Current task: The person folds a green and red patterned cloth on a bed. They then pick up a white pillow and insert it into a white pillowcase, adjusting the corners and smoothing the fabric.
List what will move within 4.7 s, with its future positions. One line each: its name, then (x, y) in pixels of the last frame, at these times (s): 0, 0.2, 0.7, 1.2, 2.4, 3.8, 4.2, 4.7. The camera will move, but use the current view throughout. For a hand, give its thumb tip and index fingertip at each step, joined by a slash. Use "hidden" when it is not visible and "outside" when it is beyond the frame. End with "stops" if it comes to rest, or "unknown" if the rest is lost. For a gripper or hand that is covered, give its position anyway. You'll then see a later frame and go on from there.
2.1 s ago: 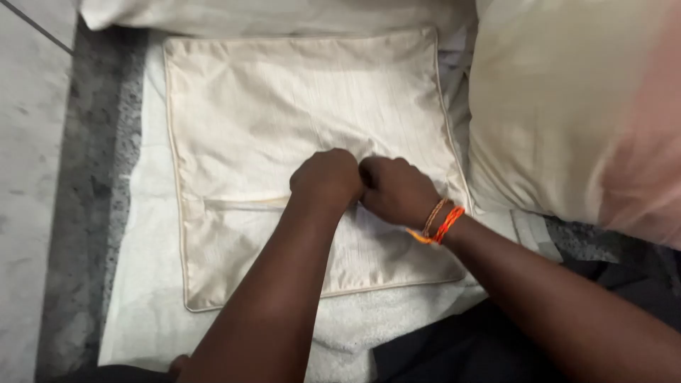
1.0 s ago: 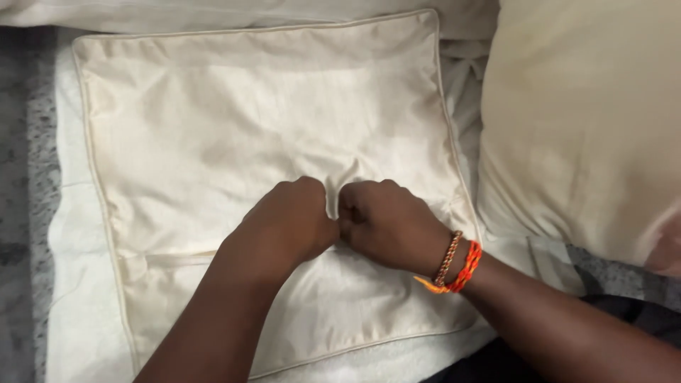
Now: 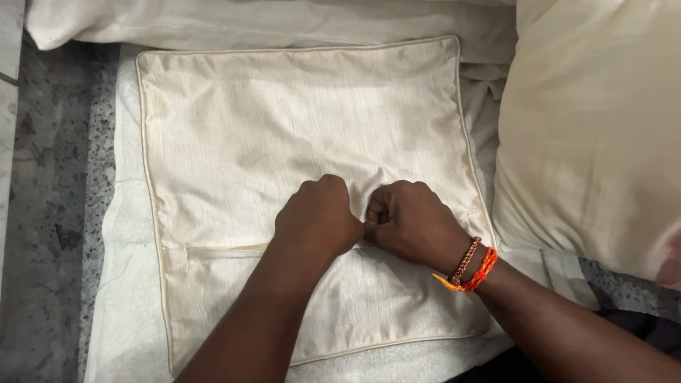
left hand: (354, 228)/(337, 210) (361, 229)/(334, 205) (353, 225)/(334, 205) (351, 224)/(333, 202) (346, 221)/(326, 203) (371, 219)/(339, 210) (363, 220)/(363, 204) (349, 225)/(342, 207)
right hand: (368, 233)/(377, 231) (370, 228)/(381, 227) (380, 222)/(388, 226) (379, 221)/(389, 223) (364, 221)/(366, 222) (380, 213)/(393, 219) (376, 218)/(388, 213) (390, 213)/(398, 215)

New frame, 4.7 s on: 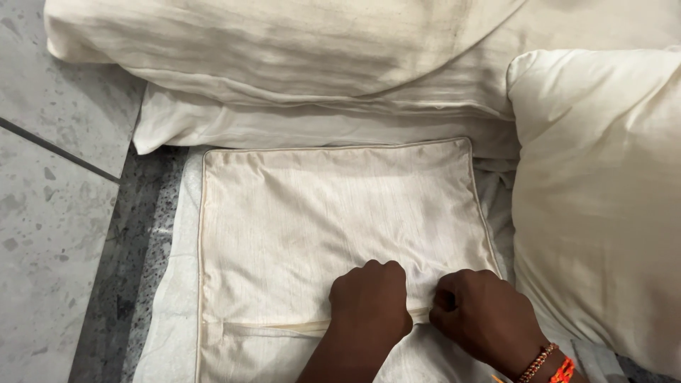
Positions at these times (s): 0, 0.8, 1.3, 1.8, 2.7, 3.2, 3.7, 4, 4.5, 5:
right hand: (439, 309)/(448, 311) (454, 308)/(465, 306) (466, 305)/(474, 299) (467, 306)/(480, 307) (474, 306)/(492, 302) (473, 306)/(486, 302) (474, 307)/(490, 300) (476, 300)/(485, 304) (487, 350)/(496, 337) (500, 334)/(478, 310)

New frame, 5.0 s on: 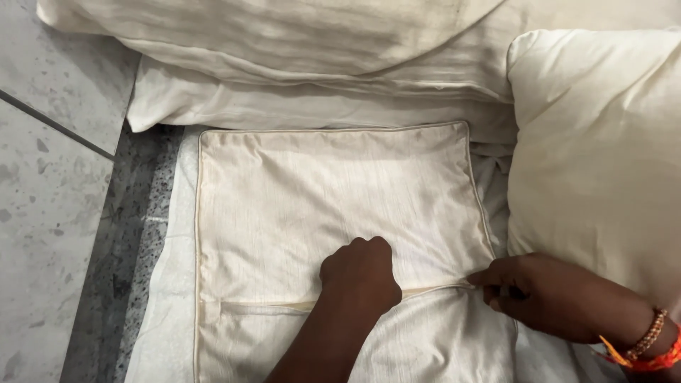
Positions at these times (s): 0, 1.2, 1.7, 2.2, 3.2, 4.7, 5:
green, red and cream cushion cover: (346, 266) (345, 272) (344, 275) (347, 278) (349, 275) (328, 228) (336, 236)
left hand: (383, 285)/(376, 269) (404, 326)/(374, 293) (359, 278)/(361, 273) (310, 245)/(300, 217) (252, 220)/(246, 203) (200, 147)/(187, 125) (181, 186)/(164, 154)
right hand: (488, 306)/(468, 285) (463, 290)/(462, 286) (459, 291)/(464, 281) (437, 207)/(469, 157) (462, 190)/(454, 187) (464, 171)/(451, 146) (478, 211)/(448, 169)

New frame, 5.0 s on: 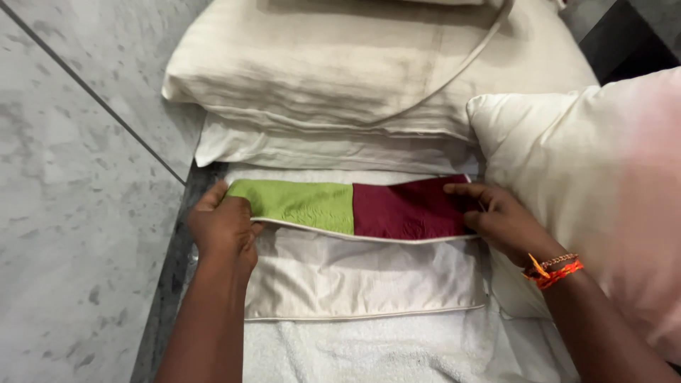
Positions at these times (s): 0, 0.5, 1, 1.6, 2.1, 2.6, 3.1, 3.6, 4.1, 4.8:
green, red and cream cushion cover: (356, 245) (364, 260) (367, 267) (363, 265) (362, 267) (370, 271) (369, 275) (363, 271) (367, 272) (391, 272)
left hand: (245, 206)/(233, 185) (257, 253)/(256, 241) (259, 284)/(256, 276) (254, 299)/(247, 285) (258, 292)/(250, 285) (376, 286)/(369, 241) (358, 263)/(332, 224) (301, 252)/(268, 220) (284, 239)/(248, 238) (340, 232)/(304, 191)
right hand: (469, 225)/(445, 193) (480, 276)/(452, 232) (494, 301)/(455, 252) (488, 303)/(453, 261) (470, 304)/(457, 271) (381, 305)/(380, 260) (401, 276)/(433, 232) (425, 250)/(483, 215) (457, 262)/(477, 244) (486, 240)/(496, 189)

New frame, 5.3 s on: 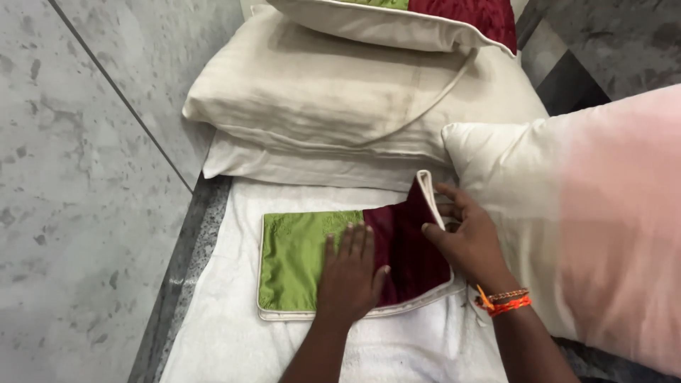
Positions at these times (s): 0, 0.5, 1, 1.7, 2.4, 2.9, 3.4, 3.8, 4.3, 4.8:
green, red and cream cushion cover: (362, 261) (327, 256) (313, 250) (316, 258) (327, 220) (337, 245) (349, 269) (360, 272) (355, 265) (343, 269)
left hand: (386, 265)/(366, 227) (362, 195)/(357, 218) (281, 210)/(267, 214) (276, 226)/(261, 228) (288, 182)/(272, 170) (291, 229)/(293, 235) (318, 247)/(296, 252) (324, 265)/(315, 271) (336, 241)/(332, 240) (305, 246)/(298, 253)
right hand: (427, 229)/(437, 186) (358, 242)/(352, 209) (368, 243)/(370, 235) (346, 264)/(367, 233) (370, 229)/(373, 222) (396, 250)/(386, 247) (380, 249)/(388, 234) (387, 246)/(390, 230) (373, 253)/(380, 217) (375, 254)/(386, 229)

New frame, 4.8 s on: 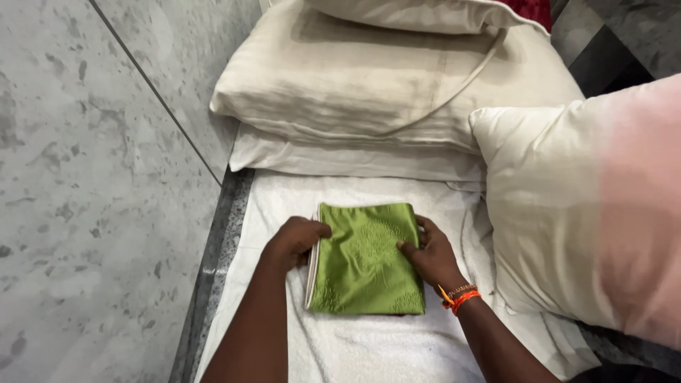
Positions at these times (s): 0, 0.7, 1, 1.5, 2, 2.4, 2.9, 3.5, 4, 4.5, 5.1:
green, red and cream cushion cover: (366, 260) (363, 259) (358, 252) (354, 254) (357, 249) (364, 250) (356, 247) (361, 248) (363, 247) (363, 252) (300, 229)
left hand: (327, 237)/(319, 244) (323, 227)/(300, 214) (354, 239)/(350, 213) (351, 243)/(343, 210) (349, 235)/(329, 202) (337, 235)/(322, 204) (351, 245)/(337, 221) (340, 251)/(320, 220) (336, 245)/(299, 221) (331, 237)/(306, 241) (260, 209)/(243, 202)
right hand: (399, 244)/(408, 218) (330, 285)/(347, 238) (348, 275)/(356, 235) (358, 258)/(361, 218) (357, 240)/(381, 199) (378, 246)/(403, 203) (353, 259)/(356, 227) (392, 243)/(404, 211) (435, 205)/(433, 234) (384, 244)/(402, 232) (339, 251)/(360, 198)

